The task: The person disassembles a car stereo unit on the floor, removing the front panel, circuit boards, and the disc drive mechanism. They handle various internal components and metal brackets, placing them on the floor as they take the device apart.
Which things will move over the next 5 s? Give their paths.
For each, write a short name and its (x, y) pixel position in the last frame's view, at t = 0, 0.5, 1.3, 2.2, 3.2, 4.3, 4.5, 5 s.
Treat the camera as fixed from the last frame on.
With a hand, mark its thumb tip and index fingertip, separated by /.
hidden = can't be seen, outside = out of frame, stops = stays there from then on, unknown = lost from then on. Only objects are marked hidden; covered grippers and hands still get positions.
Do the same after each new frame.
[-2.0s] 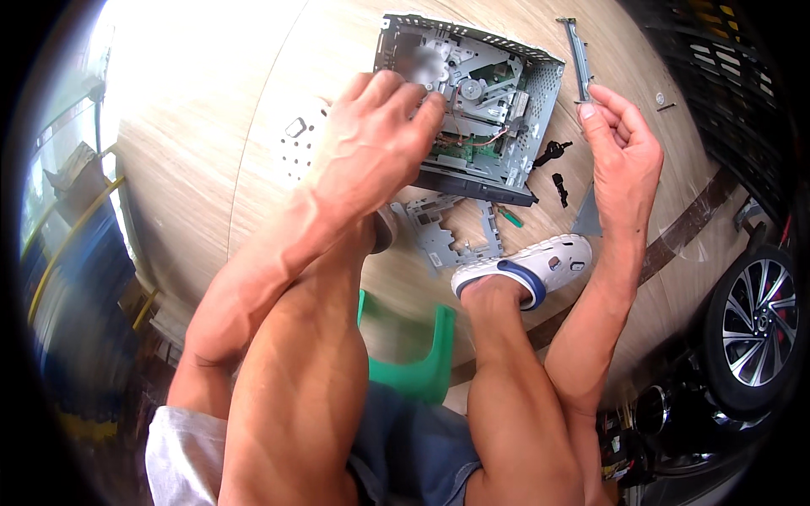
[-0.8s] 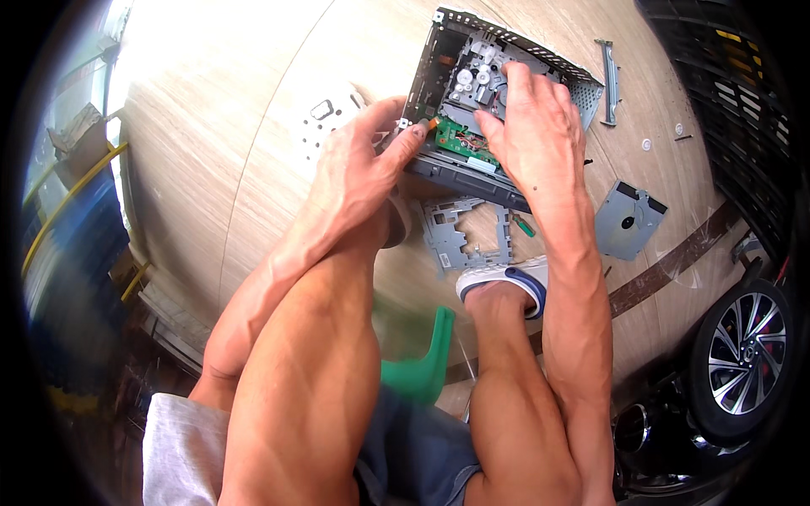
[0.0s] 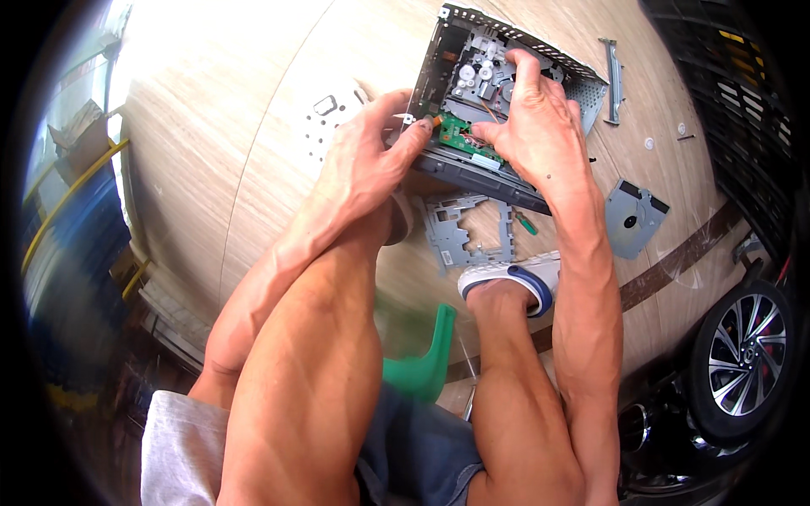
disc drive mechanism with gears: (494, 81) (503, 84) (556, 68) (519, 80) (491, 90) (503, 90) stops
narrow metal rail bracket: (614, 81) (614, 81) (614, 81) (614, 81) (614, 81) (614, 81) (607, 77) (639, 101)
left hand: (425, 124)/(417, 99) (419, 116)/(406, 83) (499, 172)/(494, 110) (482, 144)/(453, 126) (456, 158)/(465, 137) (474, 131)/(474, 81) (473, 130)/(482, 88) (409, 114)/(416, 78)
right hand: (482, 122)/(516, 54) (500, 105)/(518, 46) (548, 90)/(574, 25) (526, 101)/(532, 39) (495, 107)/(508, 57) (625, 91)/(636, 83) (608, 101)/(626, 96) (619, 128)/(622, 118)

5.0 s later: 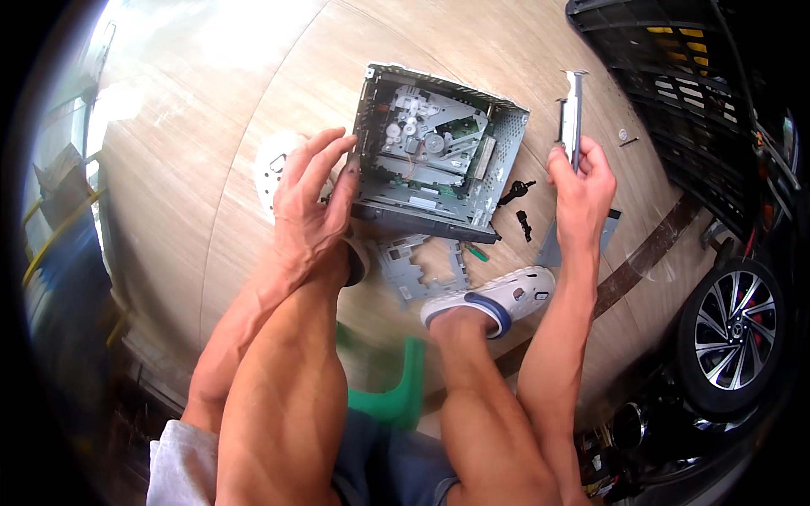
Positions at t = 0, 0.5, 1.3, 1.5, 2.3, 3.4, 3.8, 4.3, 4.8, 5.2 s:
car stereo chassis: (430, 152) (431, 153) (411, 151) (418, 151) (411, 152) (427, 153) stops
narrow metal rail bracket: (572, 118) (435, 123) (455, 131) (449, 130) stops
long black plastic lever: (516, 191) (516, 191) (516, 191) (516, 191) (497, 177) (509, 194) (504, 166) hidden hidden hidden
left hand: (349, 167)/(352, 134) (368, 160)/(366, 116) (378, 133)/(390, 116) (380, 134)/(392, 115) (366, 125)/(382, 106) (411, 334)/(430, 272) (174, 288)/(209, 135) (123, 277)/(203, 90) unknown
right hand: (553, 148)/(558, 137) (486, 143)/(474, 118) (494, 167)/(497, 147) (528, 212)/(535, 199) (498, 179)/(517, 173) (507, 188)/(521, 182) (501, 175)/(511, 149) (414, 174)/(399, 167) (506, 210)/(509, 199) (443, 269)/(462, 240)

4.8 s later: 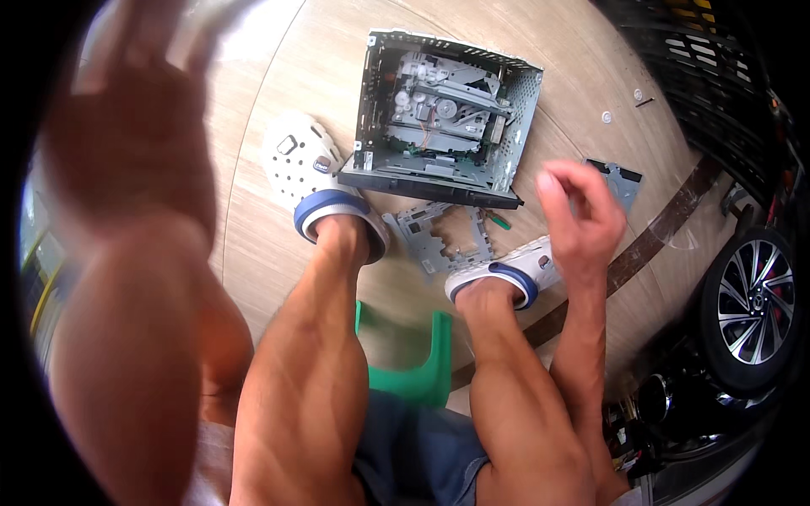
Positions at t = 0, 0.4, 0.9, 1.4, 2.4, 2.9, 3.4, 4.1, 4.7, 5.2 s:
metal frame plate with cutouts: (443, 237) (449, 239) (450, 240) (464, 263) (530, 149) (449, 97) (318, 119) (366, 116) (365, 117) (371, 121)
small dark metal pin: (643, 102) (643, 102) (643, 102) (643, 102) (643, 102) (643, 102) (643, 102) (643, 102) (655, 116) (647, 96)
right hand: (541, 180)/(544, 168) (476, 243)/(495, 214) (477, 242)/(495, 220) (502, 261)/(513, 237) (539, 201)/(530, 172) (467, 171)/(453, 147) (501, 193)/(498, 160) (602, 126)/(613, 125) (649, 111)/(653, 115) (634, 98)/(641, 105)

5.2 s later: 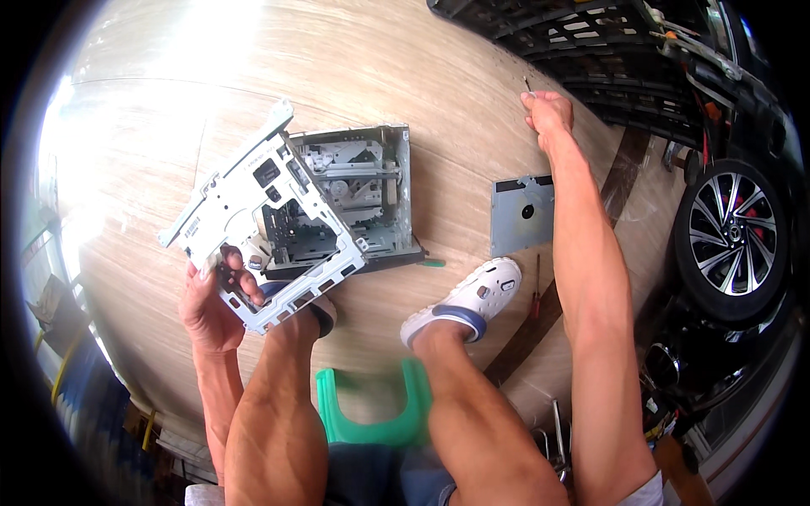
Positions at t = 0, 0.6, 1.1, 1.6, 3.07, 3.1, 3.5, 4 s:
metal frame plate with cutouts: (266, 221) (255, 218) (231, 207) (196, 217) (210, 249) (213, 247) (267, 242) (347, 189)
small white plastic gear: hidden hidden hidden hidden (388, 204) (370, 207) hidden hidden
small dark metal pin: (528, 86) (521, 87) (517, 85) (520, 84) (333, 231) (333, 231) hidden hidden
left hand: (199, 266)/(218, 240) (191, 263)/(210, 234) (162, 257)/(180, 230) (147, 260)/(161, 236) (162, 290)/(173, 263) (164, 289)/(175, 261) (205, 275)/(224, 236) (305, 187)/(306, 183)
right hand: (520, 92)/(530, 96) (525, 95)/(535, 91) (517, 91)/(526, 89) (528, 94)/(532, 88) (386, 209)/(381, 192) (381, 212)/(375, 195) (402, 186)/(399, 167) (389, 190)/(400, 185)

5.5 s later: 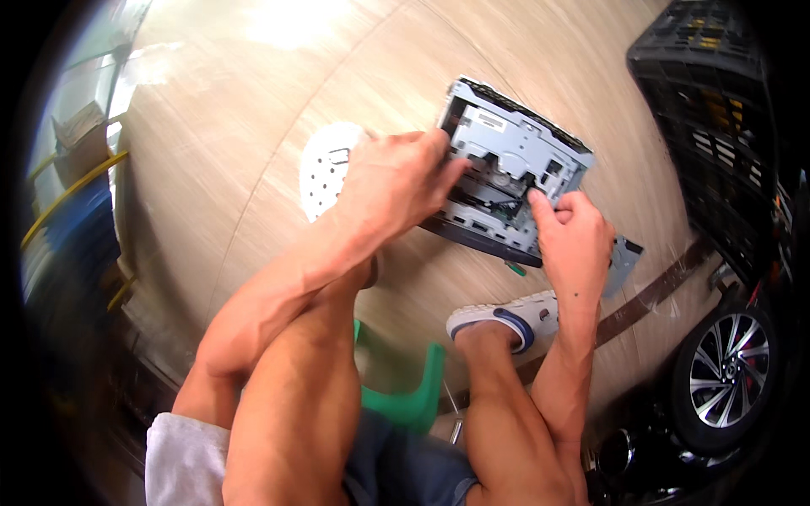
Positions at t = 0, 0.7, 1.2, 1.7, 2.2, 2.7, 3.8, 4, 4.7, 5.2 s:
car stereo chassis: (506, 175) (506, 175) (506, 175) (495, 176) (492, 169) (491, 165) (490, 169) (490, 173) (512, 209) (478, 167)
left hand: (456, 162)/(435, 157) (441, 158)/(425, 146) (440, 158)/(425, 146) (375, 144)/(375, 138) (419, 221)/(397, 186) (419, 227)/(405, 183) (407, 226)/(399, 185) (414, 225)/(405, 184) (329, 310)/(319, 266) (413, 219)/(393, 176)
right hand: (535, 193)/(553, 212) (527, 193)/(536, 215) (527, 192)/(535, 214) (539, 198)/(547, 207) (474, 209)/(483, 192) (456, 203)/(461, 189) (442, 225)/(451, 210) (456, 279)/(462, 262) (665, 445)/(691, 303) (632, 182)/(632, 151)

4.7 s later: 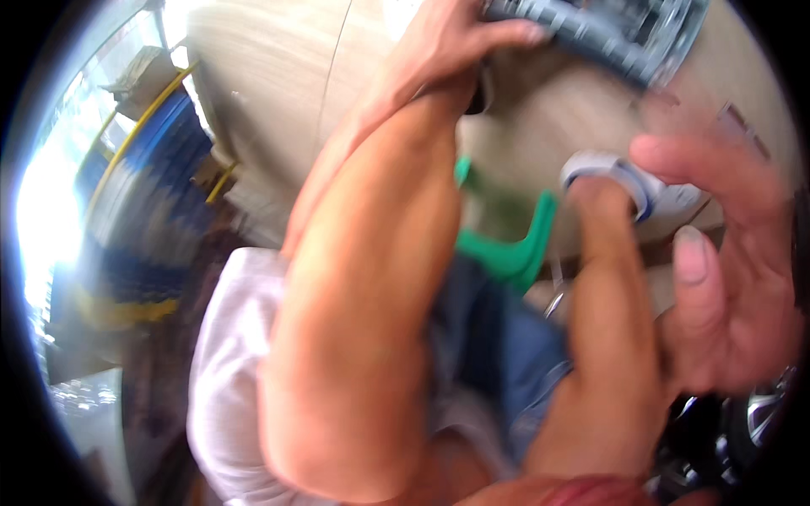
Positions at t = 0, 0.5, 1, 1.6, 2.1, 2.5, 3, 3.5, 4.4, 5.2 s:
car stereo chassis: (607, 25) outside outside (576, 1) outside (576, 3) (579, 8) (580, 9) (589, 2) (593, 2)
metal frame plate with cutouts: (614, 19) (614, 19) (614, 19) (614, 19) (614, 19) (614, 19) outside outside outside outside
left hand: (423, 138)/(406, 100) (502, 40)/(471, 7) (511, 40)/(489, 13) outside (541, 69)/(515, 72) outside outside outside outside (561, 66)/(559, 49)

